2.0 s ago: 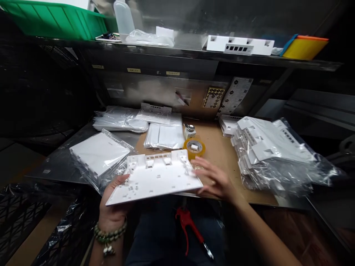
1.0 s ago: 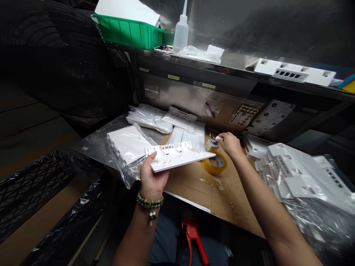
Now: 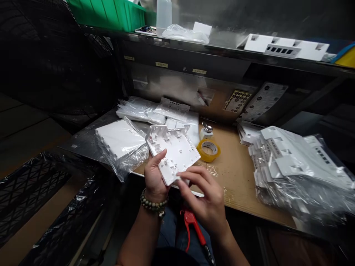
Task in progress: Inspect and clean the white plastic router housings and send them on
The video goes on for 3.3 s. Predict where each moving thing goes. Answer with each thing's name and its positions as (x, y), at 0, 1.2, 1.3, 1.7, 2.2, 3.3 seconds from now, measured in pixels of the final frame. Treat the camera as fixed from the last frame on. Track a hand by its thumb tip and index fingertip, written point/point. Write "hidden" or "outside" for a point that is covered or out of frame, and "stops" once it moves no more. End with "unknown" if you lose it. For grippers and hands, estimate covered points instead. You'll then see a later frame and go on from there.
white plastic router housing: (173, 153) (167, 162) (167, 163) (163, 181) (180, 181) (182, 172)
small white cotton wipe: (177, 177) (215, 171) (218, 168) (226, 149) (236, 152) (214, 150)
left hand: (166, 149)/(170, 140) (139, 158)/(149, 144) (137, 157)/(150, 145) (137, 173)/(140, 157) (154, 169)/(160, 152) (155, 154)/(163, 144)
right hand: (180, 181)/(177, 177) (218, 174)/(215, 169) (221, 172)/(218, 168) (229, 154)/(225, 149) (235, 156)/(234, 153) (215, 150)/(215, 149)

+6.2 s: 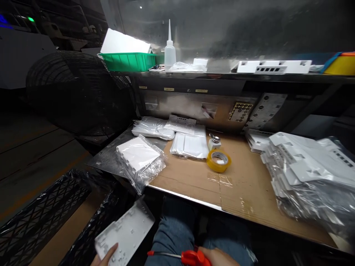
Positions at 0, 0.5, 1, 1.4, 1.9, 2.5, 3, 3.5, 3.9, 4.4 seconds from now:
white plastic router housing: hidden hidden (194, 204) (281, 186) (291, 182) (236, 159) (244, 156) (240, 169) (246, 175) (218, 173)
red air blow gun: hidden (243, 206) (247, 174) stops
clear plastic bag: hidden hidden hidden (194, 145) (198, 144) (191, 143) (195, 142) (208, 142) (224, 155) (229, 176)

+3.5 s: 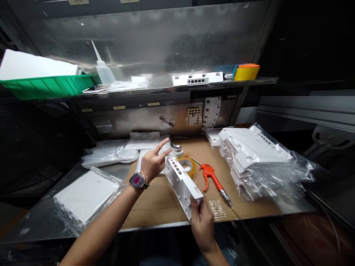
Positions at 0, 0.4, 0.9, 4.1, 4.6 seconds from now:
white plastic router housing: (182, 186) (189, 190) (171, 195) hidden (85, 195)
white plastic router housing: hidden hidden hidden (336, 108) (181, 200)
clear plastic bag: (161, 159) (172, 172) (185, 190) hidden (95, 203)
left hand: (163, 159)/(173, 150) (178, 201)/(179, 167) (149, 223)/(140, 206) unknown
right hand: (194, 199)/(192, 191) (204, 191)/(201, 183) (190, 199)/(192, 184) outside (236, 206)/(239, 195)

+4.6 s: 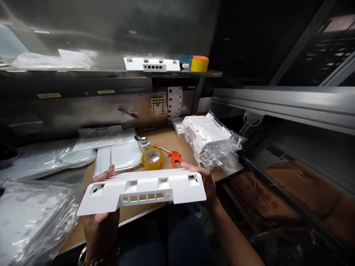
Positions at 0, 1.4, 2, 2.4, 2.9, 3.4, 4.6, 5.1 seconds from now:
white plastic router housing: (144, 189) (155, 199) (123, 202) (114, 205) (116, 206) (108, 206) (129, 209) (137, 204)
small white cotton wipe: (155, 159) (155, 159) (153, 153) (154, 149) (135, 194) outside (174, 177) (180, 168)

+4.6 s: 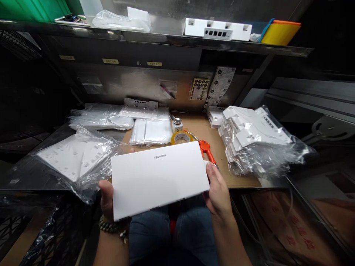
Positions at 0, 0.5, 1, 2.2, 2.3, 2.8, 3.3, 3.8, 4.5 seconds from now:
white plastic router housing: (160, 178) (168, 176) (175, 173) (135, 166) (136, 162) (143, 163) (149, 163) (151, 164) (143, 169)
small white cotton wipe: (207, 165) (218, 158) (217, 162) (175, 120) (174, 119) (120, 200) (138, 194) (136, 193) (193, 163)
left hand: (102, 173)/(133, 159) (143, 183)/(140, 174) (134, 189)/(153, 173) (106, 164)/(123, 152) (106, 161)/(124, 150) (119, 154)/(140, 142) (123, 156)/(143, 146) (125, 155)/(144, 145) (100, 165)/(116, 150)
right hand: (208, 163)/(200, 162) (223, 157)/(217, 158) (222, 158)/(213, 165) (177, 118)/(177, 121) (174, 118)/(175, 120) (130, 202)/(125, 201) (146, 198)/(138, 197) (145, 196)/(139, 193) (195, 168)/(192, 164)

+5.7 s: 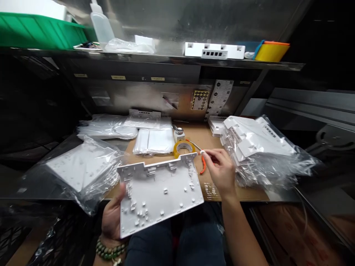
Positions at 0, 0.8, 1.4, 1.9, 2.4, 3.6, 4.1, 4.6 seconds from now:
white plastic router housing: (160, 192) (154, 167) (142, 180) (134, 177) hidden (81, 253) hidden hidden
red air blow gun: (204, 163) (204, 163) (204, 163) (207, 159) (222, 180) outside (204, 197) (209, 158)
small white cotton wipe: (202, 152) (163, 157) (183, 150) stops
left hand: (129, 184)/(139, 167) (157, 173)/(151, 155) (114, 173)/(111, 160) (82, 185)/(108, 166) unknown
right hand: (204, 155)/(202, 153) (168, 165)/(162, 160) (184, 148)/(185, 148) (215, 166)/(218, 165) (212, 187)/(201, 179) outside (198, 195)/(193, 204) (199, 170)/(194, 165)

